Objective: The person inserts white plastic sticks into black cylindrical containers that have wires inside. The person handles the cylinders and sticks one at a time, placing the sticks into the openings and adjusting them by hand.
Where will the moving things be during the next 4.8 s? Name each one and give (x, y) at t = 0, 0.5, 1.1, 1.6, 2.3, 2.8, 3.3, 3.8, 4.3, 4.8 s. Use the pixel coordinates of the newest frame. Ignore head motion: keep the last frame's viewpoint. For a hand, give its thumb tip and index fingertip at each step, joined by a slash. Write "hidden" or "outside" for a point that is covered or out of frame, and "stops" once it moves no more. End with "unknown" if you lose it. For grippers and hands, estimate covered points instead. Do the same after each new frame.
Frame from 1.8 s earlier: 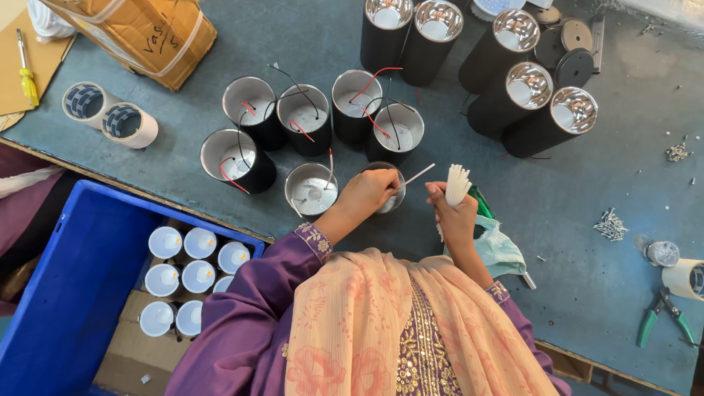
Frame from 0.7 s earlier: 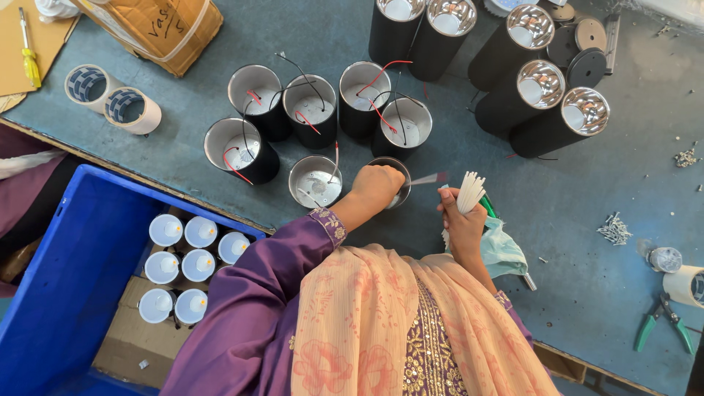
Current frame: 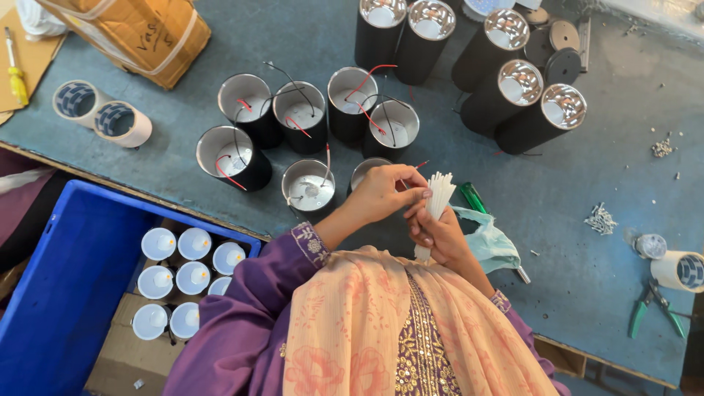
bundle of white plastic sticks: (437, 201) (422, 198) (442, 191) (472, 193) (493, 194) (486, 192) (485, 191) (468, 189) (468, 188) (437, 185)
white plastic stick: hidden hidden (401, 203) (428, 191) (446, 187) (442, 186) (439, 187) (435, 186) (436, 183) (433, 177)
left hand: (428, 191)/(425, 187) (406, 184)/(402, 183) (354, 185)/(359, 175) (376, 206)/(373, 199) (392, 203)/(387, 198) (393, 203)/(387, 197) (392, 203)/(388, 197) (392, 201)/(387, 193) (381, 204)/(382, 195) (382, 185)/(380, 180)
right hand: (423, 211)/(411, 216) (405, 192)/(398, 205) (417, 191)/(414, 189) (452, 184)/(445, 186) (471, 178)/(464, 180) (464, 177)/(458, 179) (461, 177)/(454, 180) (436, 183)/(435, 182) (438, 177)/(436, 177) (413, 179)/(410, 172)

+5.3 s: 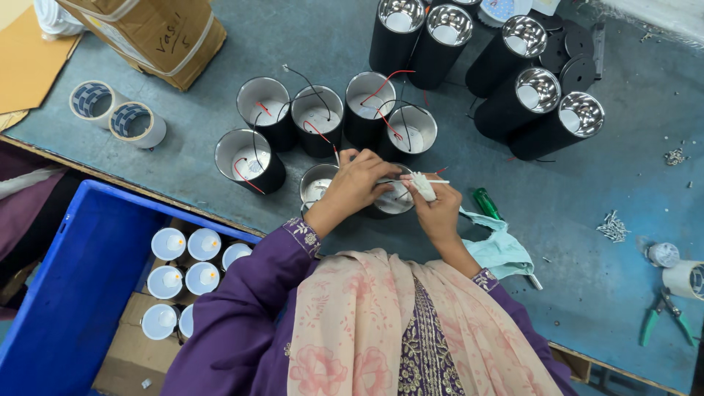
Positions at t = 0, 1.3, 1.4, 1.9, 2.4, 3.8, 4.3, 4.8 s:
bundle of white plastic sticks: (424, 188) (410, 186) (413, 186) (430, 189) (433, 181) (416, 176) (425, 178) (427, 177)
white plastic stick: (418, 181) (389, 154) (391, 154) (394, 167) (398, 180) (396, 177) (403, 176) hidden
left hand: (393, 190)/(399, 171) (386, 175)/(375, 170) (381, 176)/(372, 168) (387, 191)/(378, 185) (379, 177)/(381, 178) (389, 182)/(387, 176) (382, 181)/(382, 177) (390, 185)/(393, 173)
right hand: (408, 182)/(408, 177) (396, 194)/(397, 164) (398, 193)/(399, 166) (406, 195)/(408, 176) (417, 179)/(418, 173) (397, 178)/(397, 172) (401, 182)/(404, 170) (406, 179)/(407, 174)

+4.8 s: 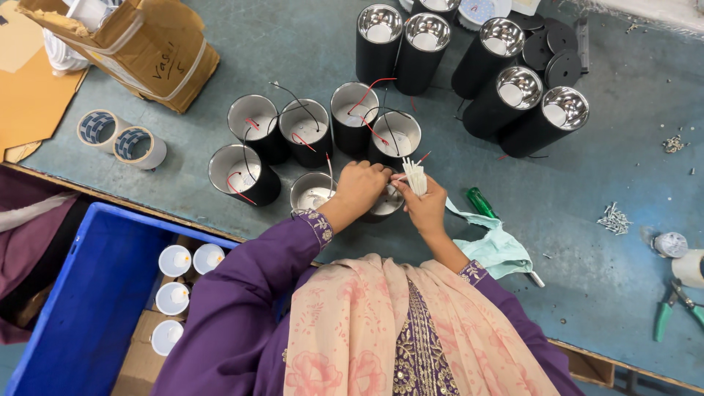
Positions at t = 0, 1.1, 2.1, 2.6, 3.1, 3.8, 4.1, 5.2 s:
bundle of white plastic sticks: (416, 179) (456, 205) (461, 204) (460, 205) (458, 203) (459, 204) (461, 197) (447, 182)
white plastic stick: hidden (375, 179) (388, 168) (387, 173) (392, 178) (391, 180) (398, 178) (392, 173)
left hand: (382, 190)/(385, 179) (375, 180)/(369, 174) (371, 185)/(367, 181) (368, 182)/(369, 180) (372, 185)/(371, 183) (370, 184)/(372, 183) (375, 185)/(375, 179) (375, 185)/(375, 177)
right hand: (395, 183)/(397, 178) (432, 205)/(434, 201) (440, 202)/(439, 200) (439, 203)/(438, 201) (438, 201)/(436, 199) (438, 202)/(437, 200) (439, 195)/(437, 192) (425, 180)/(423, 176)

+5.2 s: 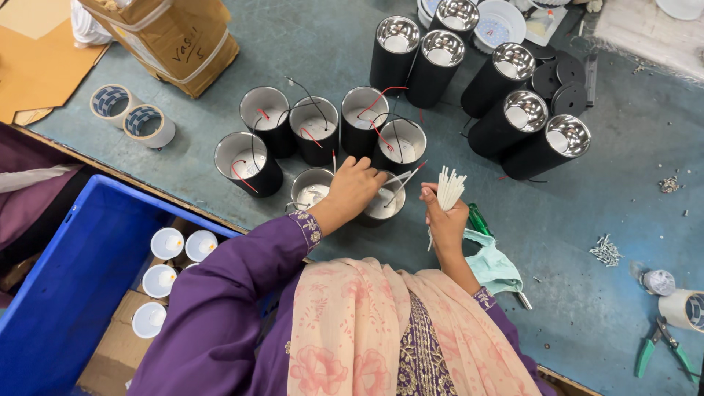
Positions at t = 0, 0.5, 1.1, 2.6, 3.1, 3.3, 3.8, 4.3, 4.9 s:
bundle of white plastic sticks: (447, 194) (440, 196) (440, 195) (414, 190) (452, 168) (438, 176) (393, 180) (384, 184) (408, 179)
white plastic stick: (394, 179) (389, 193) (388, 188) (395, 184) (392, 184) (398, 185) hidden hidden (390, 182)
left hand: (375, 189)/(377, 181) (381, 198)/(378, 192) (382, 200)/(372, 191) (391, 191)/(389, 185) (387, 186)/(386, 183) (390, 187)/(391, 183) (379, 186)/(376, 182) (369, 186)/(370, 180) (381, 187)/(379, 183)
right hand: (425, 189)/(424, 186) (418, 193)/(416, 188) (419, 191)/(416, 187) (406, 188)/(413, 181) (439, 162)/(442, 161) (419, 181)/(422, 170) (394, 192)/(401, 176) (388, 199)/(397, 173) (402, 187)/(418, 162)

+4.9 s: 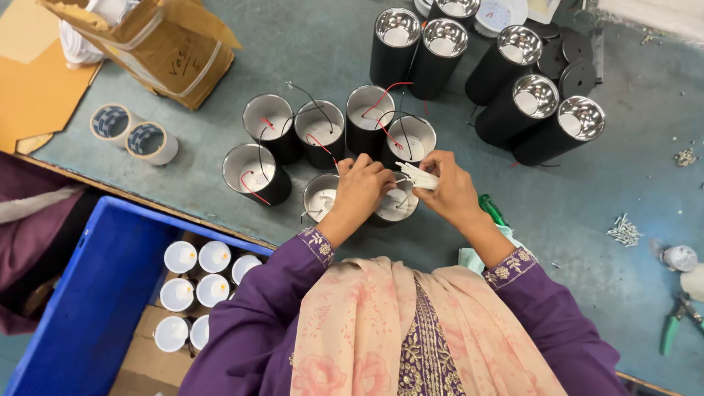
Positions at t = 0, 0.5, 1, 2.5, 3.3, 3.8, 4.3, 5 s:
bundle of white plastic sticks: (420, 177) (430, 207) (416, 211) (350, 108) (409, 146) (427, 178) (352, 108) (356, 112)
white plastic stick: hidden hidden (395, 208) (316, 121) (363, 156) (386, 173) (313, 122) (316, 131)
left hand: (393, 187)/(391, 183) (406, 195)/(409, 179) (390, 200)/(385, 198) (281, 166)/(278, 161) (318, 212)/(320, 205) (303, 176)/(305, 168) (287, 153)/(287, 147) (286, 164)/(290, 158)
right hand: (414, 185)/(429, 159) (413, 210)/(408, 209) (406, 204)/(394, 216) (321, 107)/(324, 110) (367, 146)/(376, 142) (392, 167)/(397, 165) (321, 111)/(325, 111) (327, 112)/(330, 115)

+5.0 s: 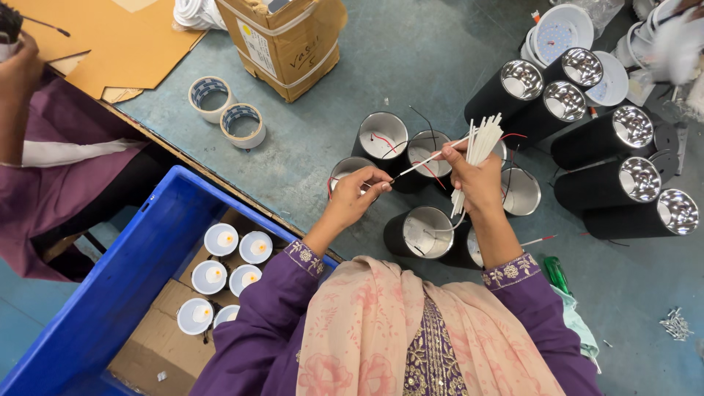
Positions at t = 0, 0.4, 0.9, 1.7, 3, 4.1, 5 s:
bundle of white plastic sticks: (476, 154) (477, 153) (478, 154) (475, 154) (434, 165) (420, 167) (408, 174)
white plastic stick: (427, 161) (428, 160) (428, 160) (428, 160) (400, 170) (395, 173) (387, 180)
left hand: (385, 184)/(389, 179) (386, 185)/(390, 179) (387, 184)/(390, 181) (386, 185)/(390, 181) (377, 191)/(373, 189) (381, 193)/(378, 183) (371, 196)/(370, 186)
right hand: (446, 147)/(445, 149) (447, 147)/(445, 149) (447, 147)/(445, 149) (439, 152)/(442, 151) (407, 165)/(406, 159) (397, 166)/(404, 162) (386, 176)/(392, 171)

